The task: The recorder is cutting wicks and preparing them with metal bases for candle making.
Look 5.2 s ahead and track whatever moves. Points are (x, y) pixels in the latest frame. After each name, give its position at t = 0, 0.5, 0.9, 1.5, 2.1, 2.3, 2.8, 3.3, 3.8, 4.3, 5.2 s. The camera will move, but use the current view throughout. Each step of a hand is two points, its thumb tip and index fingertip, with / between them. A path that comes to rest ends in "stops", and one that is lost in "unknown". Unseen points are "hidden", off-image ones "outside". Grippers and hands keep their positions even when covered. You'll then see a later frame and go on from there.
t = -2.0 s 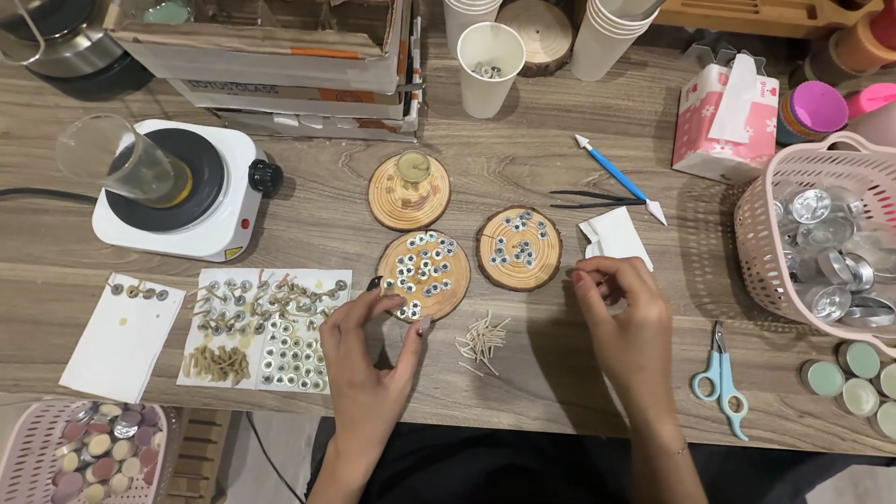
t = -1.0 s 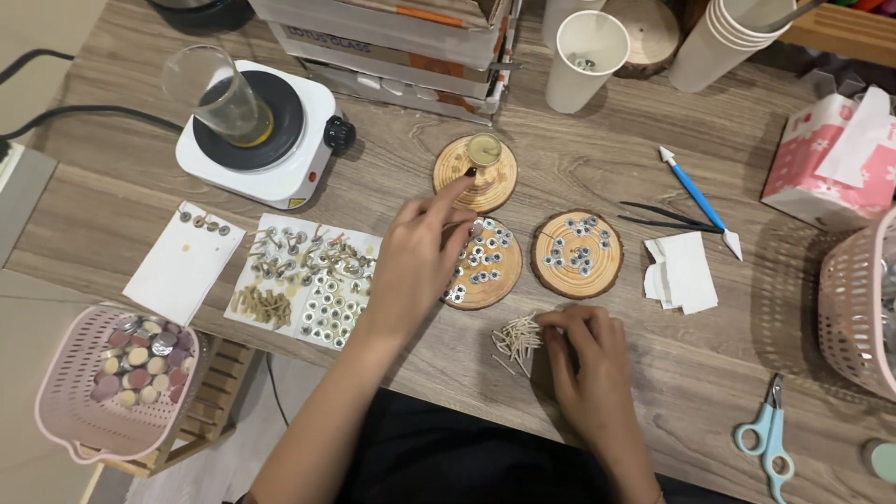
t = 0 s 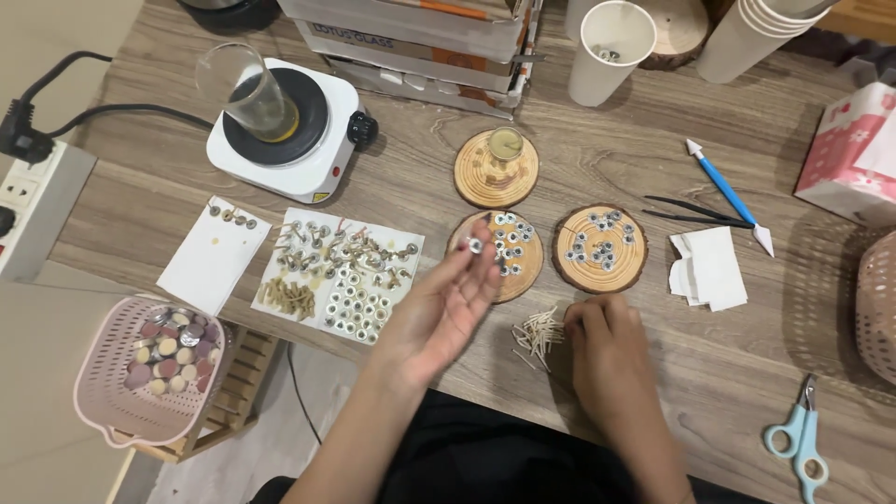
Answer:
small round metal wick base: (475, 246) (496, 259) (498, 258) (546, 295) (574, 310) (576, 312) (602, 301) (607, 300) (584, 283) (600, 316) (625, 332)
short white wick piece: hidden hidden hidden hidden (594, 320) (598, 317) (608, 317) (619, 316) (633, 316) (616, 314) hidden
left hand: (468, 251)/(484, 230) (483, 260)/(502, 242) (492, 269)/(504, 241) (545, 301)/(556, 276) (570, 318)/(577, 282) (570, 316)/(577, 291) (590, 303)/(599, 281) (597, 302)/(605, 277) (567, 290)/(600, 282) (595, 320)/(605, 299) (617, 346)/(619, 315)
right hand: (571, 328)/(571, 321) (568, 326)/(573, 320) (588, 323)/(592, 318) (605, 317)/(602, 315) (601, 339)/(600, 329) (606, 336)/(602, 326) (614, 309)/(598, 294) (630, 308)/(613, 292) (644, 332)/(645, 315) (622, 334)/(631, 316) (636, 341)/(623, 334)

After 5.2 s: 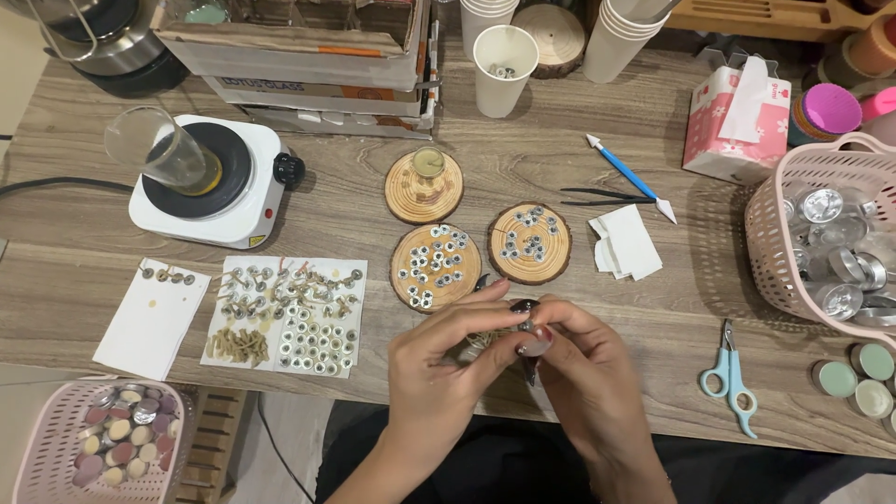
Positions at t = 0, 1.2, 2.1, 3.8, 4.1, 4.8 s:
small round metal wick base: (528, 328) (531, 321) (509, 300) hidden hidden hidden
left hand: (525, 342)/(518, 313) (529, 340)/(521, 303) (494, 312)/(506, 295) unknown
right hand: (546, 333)/(535, 329) (538, 328)/(520, 316) (539, 335)/(539, 313) outside outside outside

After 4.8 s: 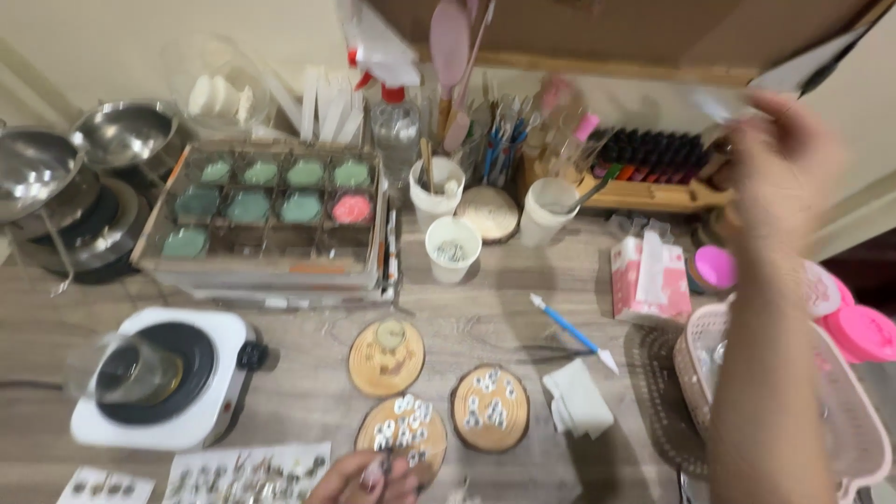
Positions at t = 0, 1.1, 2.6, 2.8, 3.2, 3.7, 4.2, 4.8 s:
small round metal wick base: hidden outside outside outside outside (539, 500) (658, 469) (721, 487)
metal tweezers: (721, 109) outside outside outside outside outside outside outside
folded white tissue: (578, 399) (578, 399) (578, 399) (578, 399) (578, 399) (578, 399) (578, 399) (607, 420)
left hand: (373, 478)/(383, 454) outside outside outside outside outside/(376, 493) (534, 498)/(526, 479) (627, 454)/(608, 418)
right hand: (739, 132)/(750, 101) outside outside outside outside outside outside outside

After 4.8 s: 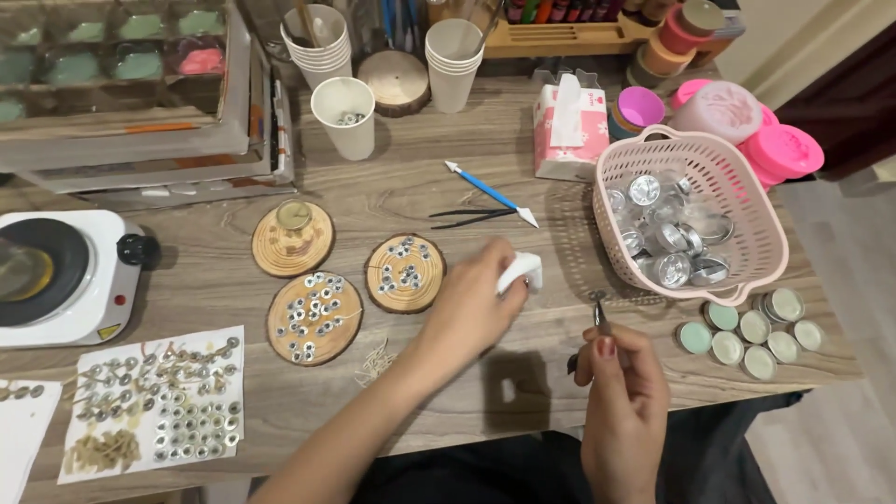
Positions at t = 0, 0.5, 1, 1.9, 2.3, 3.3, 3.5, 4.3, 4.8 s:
small round metal wick base: (598, 295) (467, 306) (458, 327) (413, 339) (417, 330) (402, 367) (397, 373) (379, 367) (377, 387)
metal tweezers: (603, 329) (504, 340) (487, 360) (450, 364) (454, 357) hidden hidden hidden hidden
folded white tissue: (521, 272) (454, 334) (397, 355) (386, 367) (380, 365) (399, 401) (391, 404) (374, 400) (373, 426)
left hand: (522, 286)/(506, 258) (444, 331)/(471, 292) (394, 360)/(407, 328) (362, 377)/(380, 318) (370, 395)/(377, 315) (375, 403)/(397, 361) (370, 411)/(391, 364) (353, 406)/(381, 358) (362, 416)/(381, 380)
right hand: (605, 342)/(590, 334) (502, 355)/(499, 342) (488, 370)/(479, 356) (450, 377)/(445, 358) (451, 372)/(448, 353) (451, 395)/(439, 369) (460, 398)/(447, 375) (426, 399)/(409, 400) (439, 422)/(420, 395)

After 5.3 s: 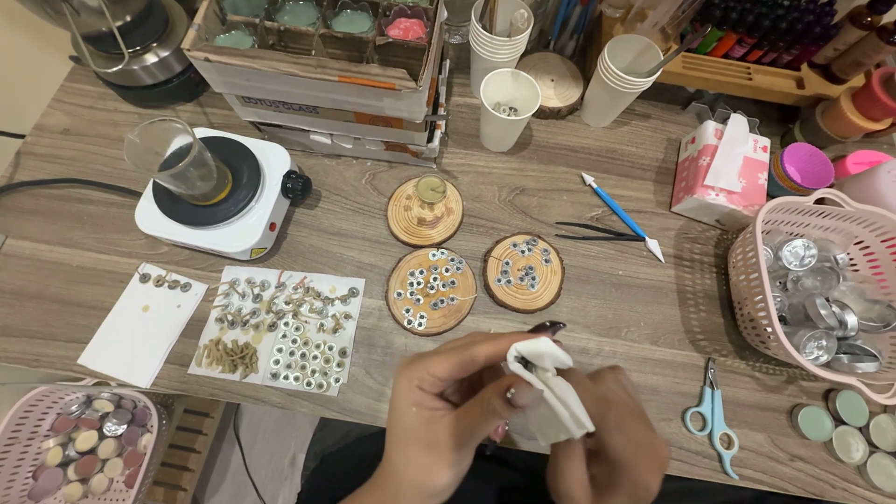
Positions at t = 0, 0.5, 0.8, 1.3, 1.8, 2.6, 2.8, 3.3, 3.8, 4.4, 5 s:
small round metal wick base: (526, 364) (547, 357) (558, 354) (731, 381) (744, 380) (674, 434) (644, 419) (587, 403) (547, 392) (429, 394) (522, 389)
metal tweezers: hidden hidden hidden hidden hidden hidden hidden (652, 399) (609, 378) (677, 321) (663, 329)
folded white tissue: (549, 388) (556, 393) (554, 365) (610, 360) (625, 342) (615, 336) stops
left hand: (527, 387)/(536, 343) (534, 390)/(556, 352) (536, 359)/(541, 318) (602, 371)/(610, 339) (615, 333)/(614, 301) (686, 457)/(667, 412) (662, 441)/(648, 396) (550, 400)/(574, 393) (531, 379)/(545, 383) (441, 402)/(441, 394) (536, 367)/(544, 362)
right hand: (565, 404)/(559, 368) (570, 402)/(541, 405) (578, 395)/(564, 372) (709, 408)/(685, 414) (701, 378)/(676, 374) (638, 433)/(619, 401) (661, 417)/(638, 395) (677, 407)/(652, 374) (636, 387)/(611, 357) (681, 337)/(668, 309) (594, 362)/(552, 355)

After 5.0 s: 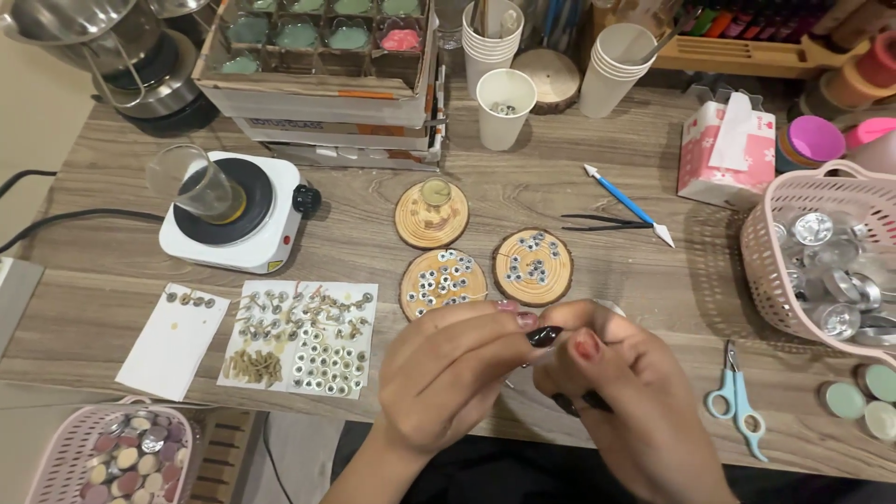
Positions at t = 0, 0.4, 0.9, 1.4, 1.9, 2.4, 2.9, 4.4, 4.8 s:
small round metal wick base: (508, 363) (573, 353) (575, 345) (566, 345) (557, 338) (524, 326) (435, 301) (501, 350) (509, 362)
short white wick piece: hidden hidden hidden hidden hidden hidden hidden (547, 381) (527, 383)
metal tweezers: (648, 300) (639, 306) (660, 320) (650, 315) (625, 304) (619, 328) (585, 355) (569, 399) (563, 410)
left hand: (523, 343)/(525, 335) (566, 362)/(553, 334) (570, 360)/(560, 333) (569, 366)/(557, 329) (563, 360)/(550, 323) (533, 342)/(517, 315) (432, 313)/(438, 288) (495, 369)/(503, 336) (498, 379)/(508, 349)
right hand: (582, 337)/(543, 334) (589, 337)/(570, 344) (601, 341)/(585, 341) (595, 341)/(577, 343) (617, 327)/(578, 321) (618, 340)/(580, 337) (591, 364)/(590, 347) (592, 394)/(574, 408) (573, 401)/(565, 427)

